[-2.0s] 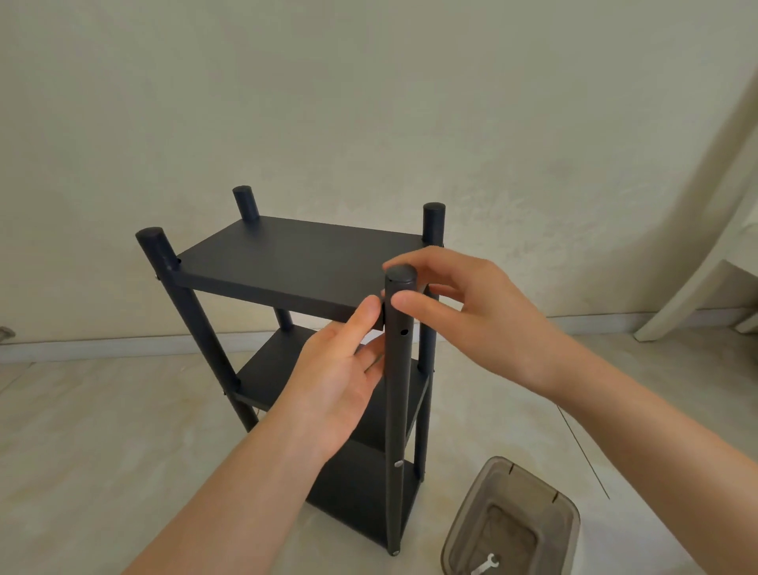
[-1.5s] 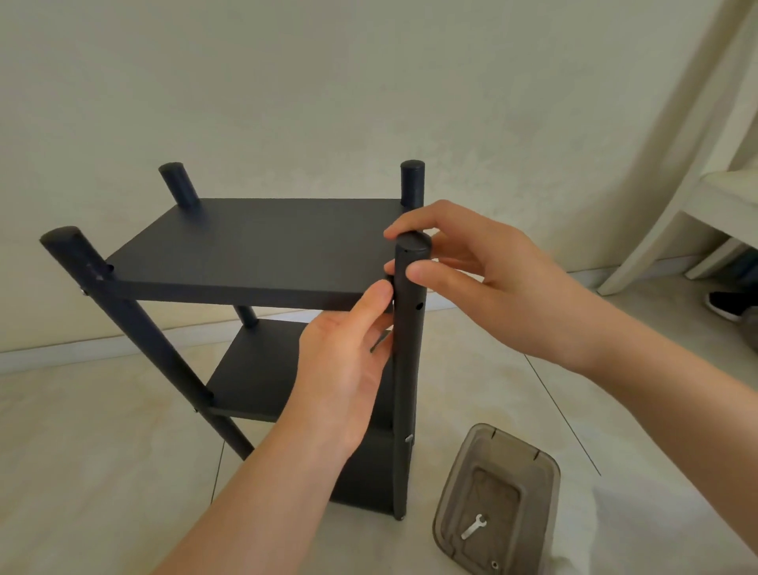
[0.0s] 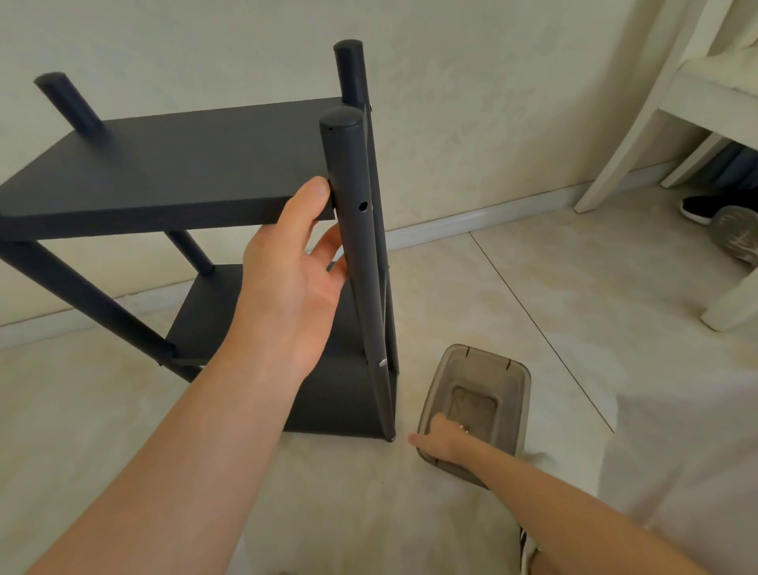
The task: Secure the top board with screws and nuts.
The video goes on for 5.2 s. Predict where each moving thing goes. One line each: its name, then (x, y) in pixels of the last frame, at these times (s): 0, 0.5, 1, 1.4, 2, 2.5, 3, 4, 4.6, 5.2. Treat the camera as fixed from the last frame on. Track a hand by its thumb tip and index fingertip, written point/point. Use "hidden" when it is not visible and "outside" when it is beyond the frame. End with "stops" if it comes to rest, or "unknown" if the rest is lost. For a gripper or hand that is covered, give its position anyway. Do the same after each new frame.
translucent gray plastic bin: (476, 413) (449, 419) stops
silver screw: hidden (460, 469) hidden hidden hidden hidden (411, 233) (366, 206) (354, 202) (347, 201)
right hand: (409, 435)/(435, 421) (429, 430)/(437, 441) (448, 450)/(443, 440) (458, 460)/(447, 448) (448, 441)/(447, 433) (420, 367)/(419, 371) (409, 242)/(431, 259) (390, 247)/(374, 225) (363, 227)/(369, 218) (355, 216)/(370, 216)

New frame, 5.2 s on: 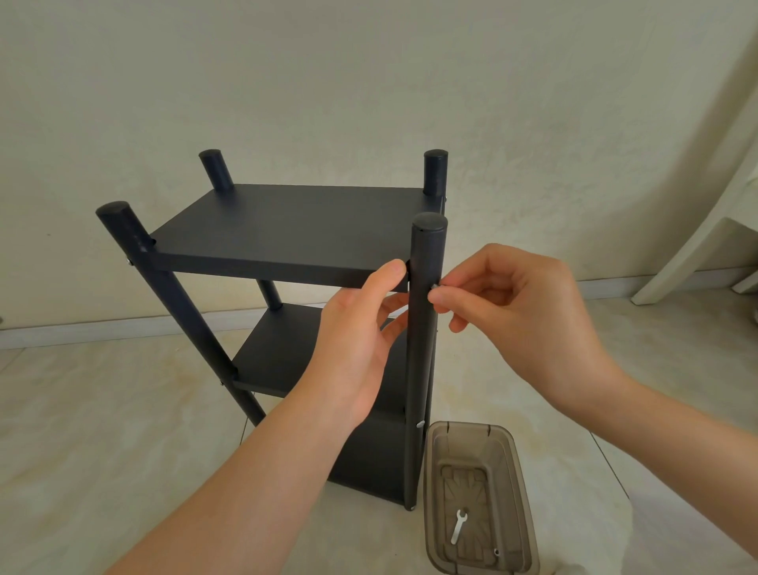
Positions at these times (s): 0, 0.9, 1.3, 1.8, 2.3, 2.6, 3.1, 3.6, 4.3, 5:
silver screw: (435, 288) hidden hidden hidden hidden hidden (432, 273) stops
left hand: (396, 266)/(410, 275) (401, 259)/(404, 276) (404, 256)/(382, 246) (436, 273)/(425, 248) (440, 271)/(424, 239) (436, 267)/(416, 242) (431, 261)/(410, 249) (432, 261)/(404, 254) stops
right hand: (428, 291)/(441, 294) (425, 291)/(412, 239) (426, 281)/(425, 246) (439, 231)/(424, 240) (424, 238)/(408, 261) (450, 280)/(438, 300) (469, 462)/(471, 467) (485, 519)/(481, 513) (492, 549)/(484, 531) (483, 497)/(484, 499)

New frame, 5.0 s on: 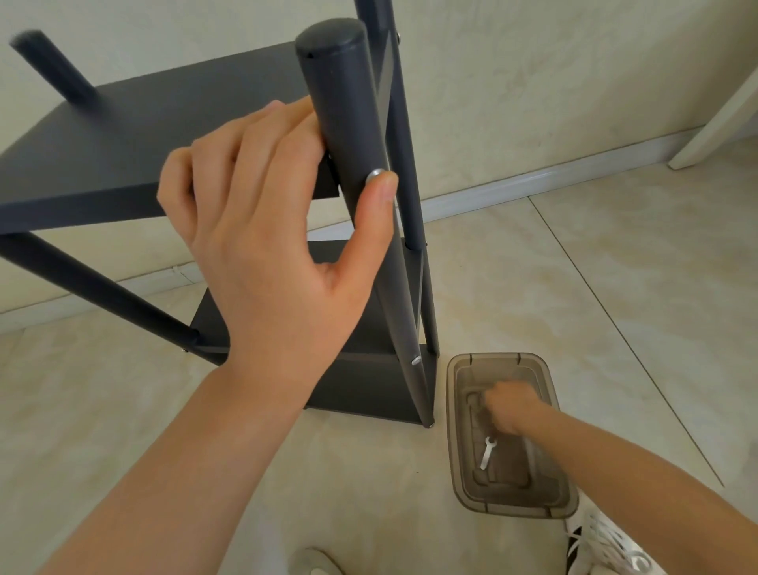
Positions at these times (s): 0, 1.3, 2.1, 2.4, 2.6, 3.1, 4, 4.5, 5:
black three-tier shelf rack: (261, 279) (257, 299) (184, 314) (192, 349) (228, 366) (265, 377) (270, 383) (292, 380) (285, 387)
silver screw: (375, 174) hidden hidden hidden hidden hidden (116, 484) (118, 488) (128, 504)
left hand: (361, 153)/(329, 155) (380, 151)/(347, 115) outside outside outside (85, 469)/(103, 444) (115, 484)/(108, 497) (130, 488)/(110, 492) (146, 503)/(111, 513)
right hand: (501, 410)/(501, 411) (424, 246)/(401, 267) (161, 158)/(167, 197) (106, 233)/(90, 245) (136, 295)/(124, 296) (187, 374)/(185, 380) (93, 363)/(111, 370) (99, 368)/(124, 373) (87, 394)/(110, 396)

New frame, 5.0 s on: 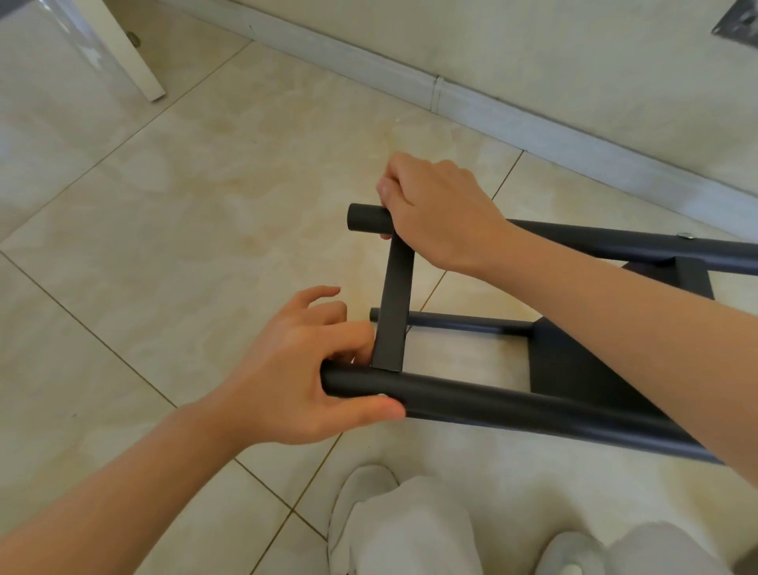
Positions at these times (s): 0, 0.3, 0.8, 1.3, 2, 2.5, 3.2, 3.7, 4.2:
black three-tier shelf rack: (580, 362) (580, 360) (587, 361) (608, 345) (610, 330) (607, 329) (604, 331) stops
silver screw: (383, 384) (379, 399) stops
left hand: (402, 400)/(352, 372) (406, 401)/(392, 316) (407, 394)/(401, 301) (405, 394)/(401, 306) (403, 392)/(398, 308) (410, 386)/(399, 309) stops
right hand: (377, 174)/(386, 197) (375, 177)/(384, 200) (383, 178)/(381, 196) (440, 315)/(424, 301) (388, 362)/(387, 373) (390, 362)/(383, 372) (380, 364)/(375, 387) (381, 367)/(379, 387) (378, 370)/(371, 385)

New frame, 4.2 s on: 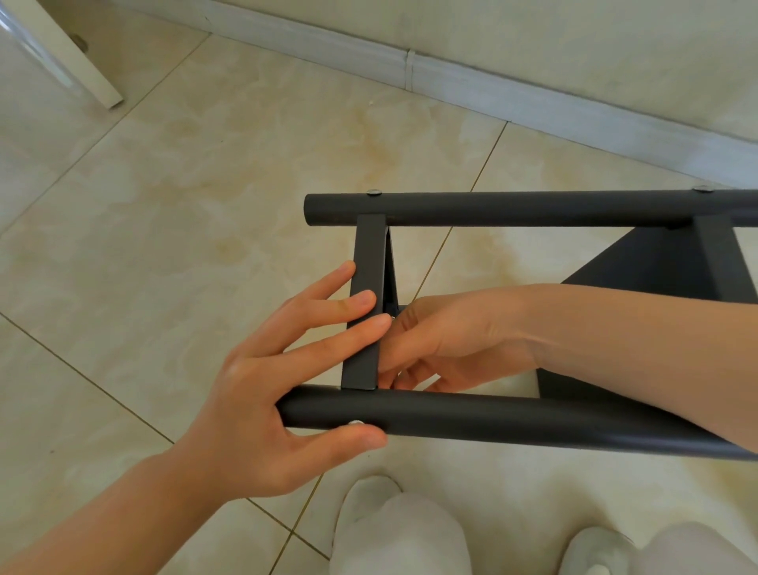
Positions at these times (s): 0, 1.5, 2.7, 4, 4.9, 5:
black three-tier shelf rack: (616, 311) (622, 308) (637, 307) outside hidden hidden
left hand: (390, 399)/(378, 308) (392, 402)/(378, 315) (398, 404)/(381, 311) (476, 160)/(350, 60) unknown
right hand: (359, 379)/(354, 396) (367, 379)/(376, 397) (379, 352)/(363, 377) (549, 246)/(492, 247) unknown

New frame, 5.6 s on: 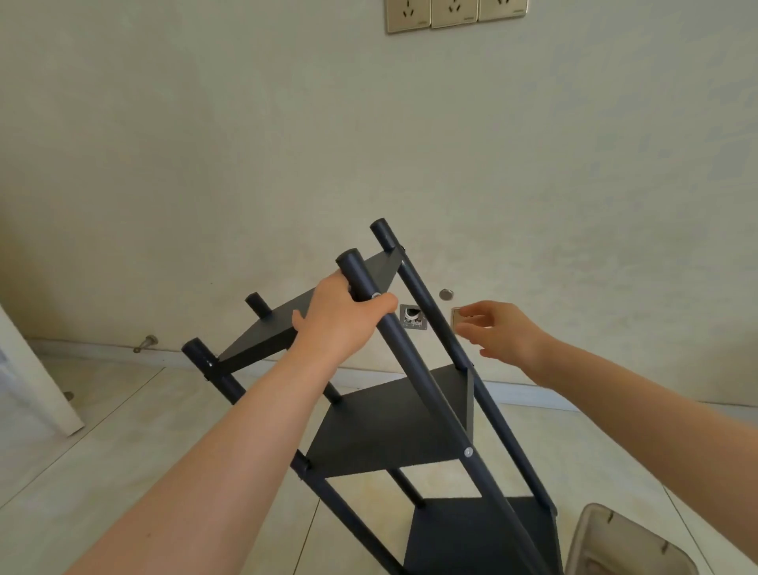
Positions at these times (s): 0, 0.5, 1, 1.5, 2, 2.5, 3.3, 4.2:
black three-tier shelf rack: (391, 421) (391, 439) (451, 444) (472, 441) (475, 445) (470, 451) (464, 468) (455, 444)
silver screw: (375, 295) (355, 318) (409, 343) (396, 353) (389, 374) (374, 378) (367, 383) (346, 308)
left hand: (391, 295)/(369, 282) (381, 322)/(369, 248) (439, 351)/(439, 274) (422, 365)/(406, 336) (409, 384)/(420, 386) (411, 420)/(414, 406) (397, 458)/(405, 433) (476, 416)/(471, 393)
right hand: (457, 326)/(460, 313) (451, 355)/(450, 334) (516, 392)/(522, 368) (525, 423)/(528, 389) (529, 446)/(523, 408) (519, 457)/(506, 417) (530, 472)/(515, 458) (476, 337)/(473, 327)

